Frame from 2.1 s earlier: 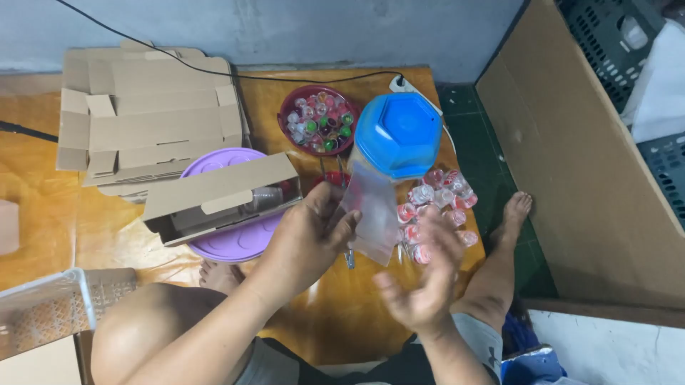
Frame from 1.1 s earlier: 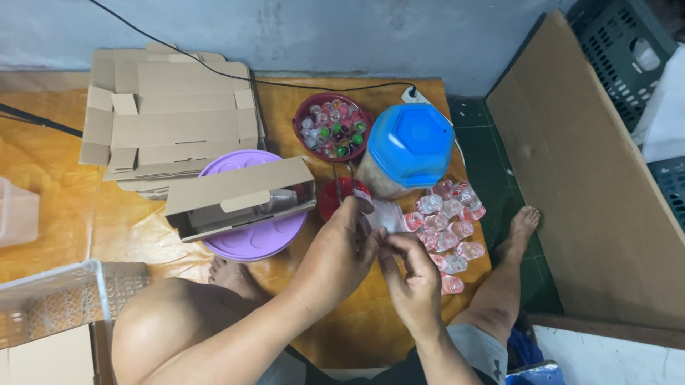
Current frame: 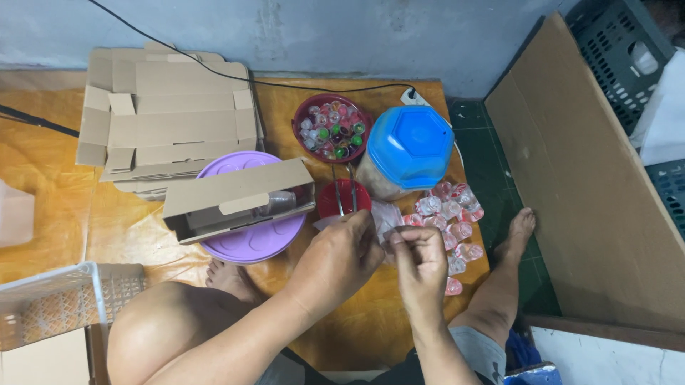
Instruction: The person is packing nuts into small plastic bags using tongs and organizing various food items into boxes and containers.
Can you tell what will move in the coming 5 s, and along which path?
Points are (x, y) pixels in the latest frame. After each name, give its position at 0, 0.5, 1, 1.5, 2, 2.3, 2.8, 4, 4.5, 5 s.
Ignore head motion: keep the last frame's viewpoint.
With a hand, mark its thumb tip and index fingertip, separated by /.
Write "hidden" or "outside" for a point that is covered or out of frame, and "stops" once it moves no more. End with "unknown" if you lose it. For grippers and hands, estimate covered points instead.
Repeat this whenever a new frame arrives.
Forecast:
small clear plastic bag: (375, 219) (371, 216) (374, 212) (363, 217) (317, 155) (315, 154) (318, 151) (324, 155) (341, 168) (352, 174)
blue plastic lid: (410, 145) (410, 145) (410, 145) (410, 145) (409, 140) (410, 140) (383, 134) (336, 177) (322, 215) (322, 215)
metal tongs: (346, 202) (346, 202) (346, 202) (346, 202) (346, 202) (346, 202) (346, 202) (346, 202) (353, 237) (377, 244)
left hand: (371, 247)/(367, 243) (385, 253)/(362, 233) (360, 236)/(361, 206) (334, 200)/(335, 194) (283, 140)/(282, 144) (280, 141)/(283, 139) (282, 141)/(284, 135) (288, 148)/(289, 139) (310, 159)/(311, 154) (328, 165)/(322, 169)
right hand: (393, 241)/(401, 236) (384, 250)/(385, 239) (377, 242)/(379, 233) (394, 196)/(391, 187) (391, 177)/(410, 149) (399, 172)/(412, 150) (377, 178)/(376, 152) (340, 215)/(332, 194) (350, 256)/(362, 245) (372, 266)/(378, 250)

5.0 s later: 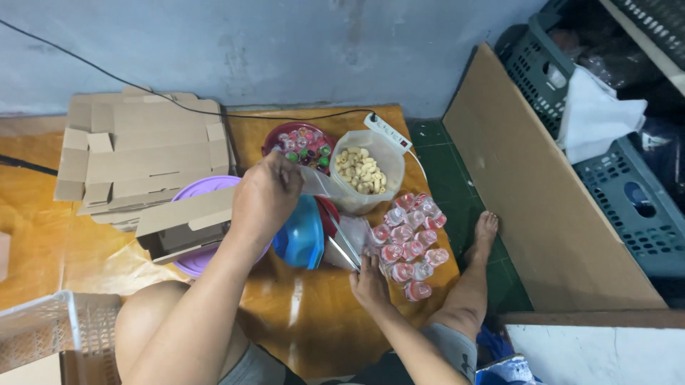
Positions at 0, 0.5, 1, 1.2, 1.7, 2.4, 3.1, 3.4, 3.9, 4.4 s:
small clear plastic bag: (315, 183) (309, 184) (314, 174) (317, 160) (354, 145) (353, 158) stops
metal tongs: (340, 241) (355, 248) (408, 197) (411, 176) (410, 134) (414, 118) (406, 130) (406, 138) (416, 123) (401, 121)
left hand: (293, 177)/(289, 181) (284, 179)/(280, 181) (292, 162)/(287, 166) (298, 143)/(292, 151) (340, 135)/(333, 137) (341, 151)/(334, 152) (340, 143)/(334, 146) (339, 145)/(333, 147) (338, 146)/(333, 147) (345, 145)/(345, 150)
right hand: (355, 274)/(360, 259) (375, 283)/(379, 266) (411, 244)/(419, 230) (415, 223)/(418, 218) (399, 216)/(403, 208) (423, 202)/(422, 199) (416, 210)/(418, 205) (421, 212)/(420, 207) (453, 201)/(452, 187) (438, 203)/(436, 189)

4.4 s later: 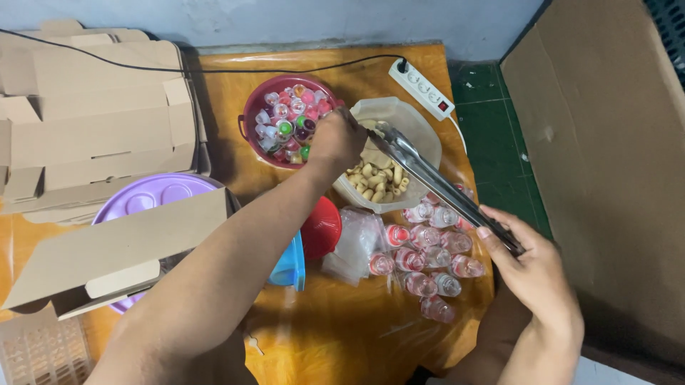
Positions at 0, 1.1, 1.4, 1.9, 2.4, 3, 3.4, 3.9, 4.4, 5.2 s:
small clear plastic bag: (370, 147) (372, 133) (374, 138) (371, 140) (373, 139) (365, 138) (369, 144) (371, 146) stops
metal tongs: (442, 186) (426, 195) (415, 194) (437, 192) (405, 193) (441, 209) (464, 201) (450, 195) (452, 194) (467, 202)
pale cashew-like nut: hidden hidden hidden hidden hidden hidden (388, 138) (371, 136) hidden hidden
left hand: (355, 128)/(354, 134) (353, 124)/(349, 128) (352, 124)/(346, 126) (350, 124)/(344, 125) (351, 126)/(345, 127) (339, 124)/(338, 127) (347, 131)/(344, 129) (352, 134)/(347, 136) (361, 135)/(356, 137) (358, 135)/(360, 140)
right hand: (483, 238)/(483, 212) (452, 233)/(452, 216) (442, 224)/(445, 211) (460, 230)/(461, 213) (433, 225)/(433, 210) (472, 243)/(476, 222) (507, 257)/(509, 226) (489, 247)/(494, 216) (487, 240)/(496, 213) (492, 240)/(500, 213)

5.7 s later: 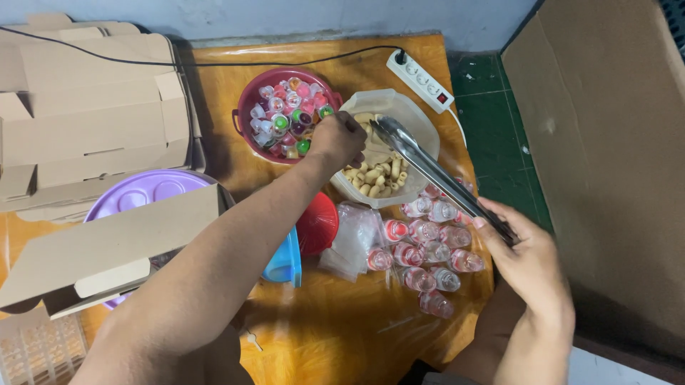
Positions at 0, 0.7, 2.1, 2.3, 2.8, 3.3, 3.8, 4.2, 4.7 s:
small clear plastic bag: (376, 150) (373, 145) (363, 143) (363, 143) (361, 144) (363, 141) (364, 141) (366, 142) (365, 124)
metal tongs: (442, 179) (433, 173) (422, 191) (417, 190) (420, 187) (449, 179) (437, 183) (439, 182) (454, 175)
pale cashew-like nut: hidden hidden hidden hidden hidden (381, 121) (373, 135) hidden hidden
left hand: (360, 135)/(362, 136) (356, 131)/(358, 133) (345, 125)/(341, 124) (347, 125)/(343, 121) (346, 126)/(342, 120) (341, 126)/(340, 123) (351, 127)/(347, 129) (353, 130)/(351, 132) (336, 112)/(338, 115)
right hand: (478, 230)/(480, 203) (470, 227)/(471, 200) (445, 225)/(450, 205) (442, 221)/(444, 200) (443, 217)/(442, 200) (494, 235)/(495, 203) (475, 233)/(477, 206) (479, 232)/(480, 203) (480, 219)/(493, 198)

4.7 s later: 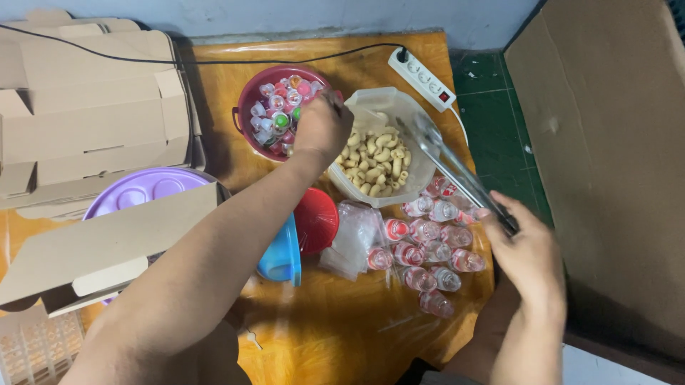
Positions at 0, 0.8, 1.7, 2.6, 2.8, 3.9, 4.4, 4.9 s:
small clear plastic bag: (367, 121) (365, 119) (363, 130) (363, 132) (362, 121) (359, 117) (363, 131) (363, 143)
metal tongs: (457, 173) (395, 175) (454, 190) (474, 178) (450, 178) (441, 169) (449, 177) (444, 188)
pale cashew-like nut: hidden hidden hidden hidden hidden hidden (373, 117) (366, 135)
left hand: (338, 109)/(341, 111) (340, 109)/(338, 111) (342, 122)/(341, 124) (338, 114)/(338, 117) (336, 104)/(333, 107) (337, 106)/(333, 109) (339, 117)/(339, 120) (348, 125)/(345, 125)
right hand: (483, 219)/(496, 197) (418, 208)/(420, 195) (499, 244)/(498, 215) (500, 230)/(513, 202) (465, 217)/(473, 199) (461, 209)/(465, 190) (497, 231)/(496, 202) (482, 236)/(484, 206)

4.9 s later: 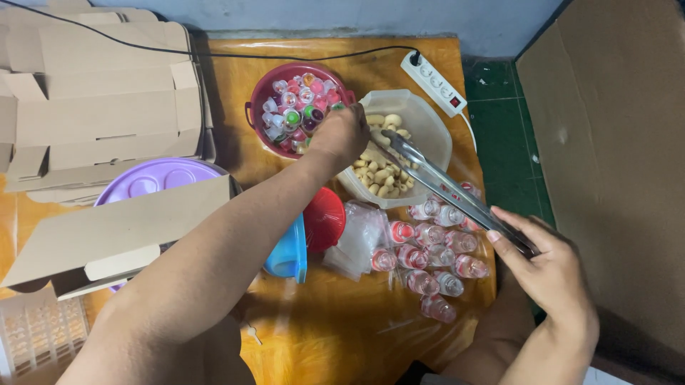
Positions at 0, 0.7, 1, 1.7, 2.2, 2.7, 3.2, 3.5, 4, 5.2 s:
small clear plastic bag: (376, 145) (382, 124) (379, 119) (389, 122) (387, 126) (380, 122) (378, 135) (379, 138) (380, 137) (383, 143)
metal tongs: (455, 192) (479, 168) (464, 177) (433, 182) (428, 174) (459, 180) (448, 183) (456, 188) (460, 197) (447, 196)
pale cashew-like nut: hidden hidden hidden hidden hidden hidden (388, 114) (385, 124) (381, 130) hidden
left hand: (361, 127)/(358, 127) (360, 116)/(363, 127) (358, 111)/(362, 117) (364, 119)/(367, 123) (364, 120)/(365, 125) (357, 118)/(356, 124) (365, 127)/(365, 132) (363, 129)/(363, 133) (361, 130)/(363, 137) (371, 134)/(368, 135)
right hand: (492, 243)/(494, 212) (505, 228)/(516, 199) (484, 224)/(494, 205) (452, 214)/(461, 207) (445, 203)/(451, 196) (488, 215)/(492, 202) (490, 232)/(493, 206) (490, 234)/(499, 207) (497, 243)/(506, 213) (512, 248)/(506, 232)

